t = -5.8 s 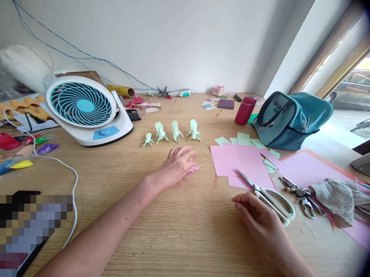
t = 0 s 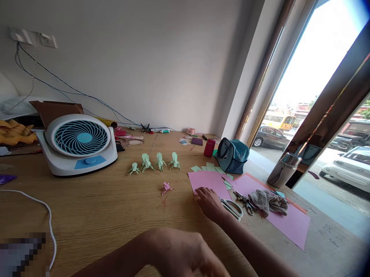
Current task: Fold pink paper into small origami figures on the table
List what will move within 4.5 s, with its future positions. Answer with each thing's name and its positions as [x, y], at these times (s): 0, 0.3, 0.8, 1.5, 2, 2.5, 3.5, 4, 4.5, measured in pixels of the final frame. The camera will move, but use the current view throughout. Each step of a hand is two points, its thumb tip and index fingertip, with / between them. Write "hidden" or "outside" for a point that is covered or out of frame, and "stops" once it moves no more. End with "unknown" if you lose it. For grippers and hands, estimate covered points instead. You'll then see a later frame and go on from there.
small pink paper sheet: [197, 180] [201, 179] [199, 185] [198, 206] [194, 204] [195, 204] [196, 211] [189, 232] [183, 243]
left hand: outside [201, 245]/[209, 249] [183, 214]/[189, 204] [181, 214]/[188, 200] [186, 217]/[194, 216] [188, 219]/[196, 213] [191, 219]/[194, 217] [189, 215]/[188, 213] [186, 223]/[187, 226]
right hand: [199, 199]/[195, 195] [192, 193]/[193, 188] [209, 187]/[205, 189] [214, 218]/[207, 222] [210, 219]/[205, 214] [211, 223]/[203, 221] [213, 225]/[204, 217] [212, 243]/[201, 234] [209, 251]/[197, 249]

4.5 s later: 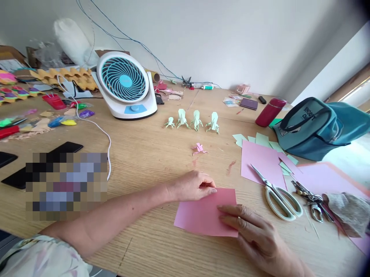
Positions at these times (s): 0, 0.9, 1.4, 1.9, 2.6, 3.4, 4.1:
small pink paper sheet: [206, 212] [204, 213] [201, 218] [199, 228] [198, 193] [210, 184] [219, 198]
left hand: [213, 191]/[214, 193] [214, 193]/[222, 192] [232, 201]/[223, 209] [236, 225]/[220, 220] [246, 272]/[236, 219] [216, 213]/[217, 215] [220, 208]/[214, 213]
right hand: [236, 230]/[221, 221] [231, 214]/[227, 215] [226, 212]/[227, 213] [224, 219]/[226, 223] [233, 213]/[230, 212] [226, 212]/[222, 208] [229, 213]/[221, 202]

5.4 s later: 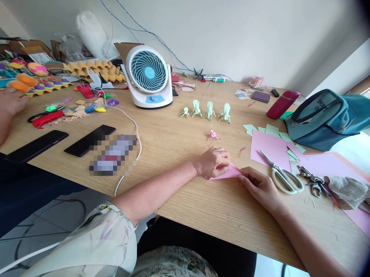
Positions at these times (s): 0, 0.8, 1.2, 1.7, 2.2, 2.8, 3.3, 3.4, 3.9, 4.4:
left hand: [230, 169]/[223, 171] [230, 169]/[224, 170] [229, 169]/[226, 170] [229, 169]/[225, 170] [229, 168]/[223, 171] [228, 164]/[225, 167] [223, 160]/[222, 163] stops
right hand: [239, 177]/[237, 177] [240, 176]/[238, 178] [240, 175]/[237, 178] [241, 174]/[240, 178] [242, 174]/[243, 179] [244, 170]/[244, 174] [235, 165]/[230, 166] [236, 164]/[233, 168] [237, 163]/[236, 169] [237, 162]/[237, 169]

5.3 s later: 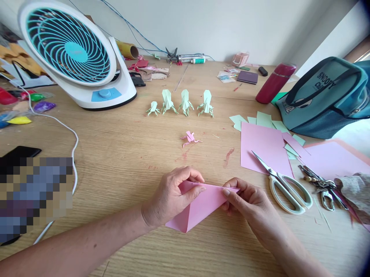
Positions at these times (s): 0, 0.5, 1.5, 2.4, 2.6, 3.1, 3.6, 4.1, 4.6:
left hand: [203, 186]/[202, 186] [206, 188]/[205, 194] [212, 189]/[203, 197] [210, 188]/[202, 195] unknown
right hand: [223, 188]/[223, 198] [218, 194]/[223, 202] [229, 188]/[227, 194] [231, 187]/[226, 194] [231, 187]/[225, 193] [230, 186]/[226, 193] [231, 187]/[226, 193] stops

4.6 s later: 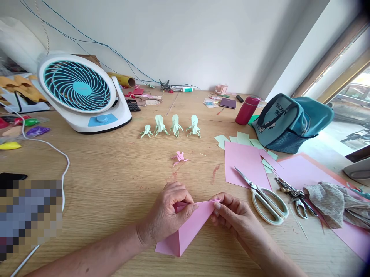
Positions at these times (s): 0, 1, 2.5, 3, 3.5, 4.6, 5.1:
left hand: [197, 203]/[190, 212] [197, 202]/[190, 211] [197, 203]/[190, 212] [197, 202]/[191, 212] [209, 209]/[196, 212] stops

